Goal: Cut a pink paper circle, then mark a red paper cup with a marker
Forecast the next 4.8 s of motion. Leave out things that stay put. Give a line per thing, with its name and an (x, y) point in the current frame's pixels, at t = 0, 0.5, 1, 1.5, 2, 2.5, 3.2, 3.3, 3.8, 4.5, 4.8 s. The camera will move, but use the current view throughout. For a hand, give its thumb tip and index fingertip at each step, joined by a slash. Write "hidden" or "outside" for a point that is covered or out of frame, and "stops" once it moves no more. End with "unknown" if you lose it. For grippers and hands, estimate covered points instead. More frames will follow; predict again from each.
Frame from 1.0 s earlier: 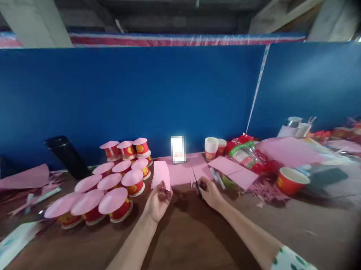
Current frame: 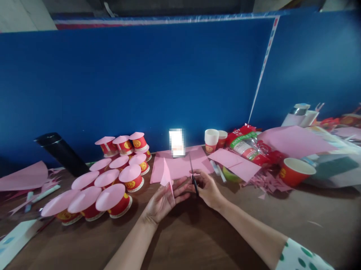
pink paper square with a drawn circle: (166, 174) (169, 172) (170, 172) (171, 172) (171, 172) (172, 172) (172, 173) (172, 174) stops
black-handled scissors: (193, 178) (200, 175) (202, 175) (197, 175) (196, 176) (196, 176) (197, 174) (196, 174) (194, 175) stops
left hand: (169, 185)/(173, 185) (169, 180)/(168, 177) (172, 179)/(170, 178) (172, 179)/(170, 180) (173, 180)/(170, 180) (174, 181)/(172, 179) (174, 181)/(173, 181) (175, 181)/(173, 182) stops
right hand: (189, 186)/(191, 173) (197, 178)/(197, 168) (197, 177)/(199, 165) (196, 181)/(204, 183) (197, 182)/(204, 184) (198, 181)/(203, 181) (199, 180)/(202, 180) (198, 180)/(201, 180) (196, 182)/(194, 172) (195, 184)/(192, 175) (195, 184)/(192, 176)

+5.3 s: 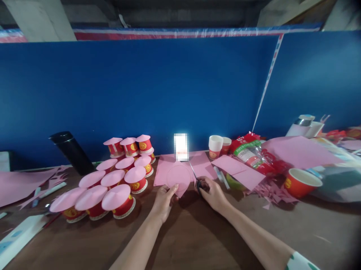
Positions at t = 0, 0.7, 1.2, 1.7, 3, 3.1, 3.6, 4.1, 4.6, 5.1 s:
black-handled scissors: (197, 181) (197, 185) (197, 185) (197, 185) (197, 186) (197, 186) (196, 187) stops
right hand: (197, 188)/(196, 180) (195, 189)/(195, 181) (195, 190)/(194, 182) (195, 190)/(194, 183) (193, 189)/(193, 183) (193, 190)/(193, 185) (192, 191)/(190, 185) (191, 193)/(191, 190) stops

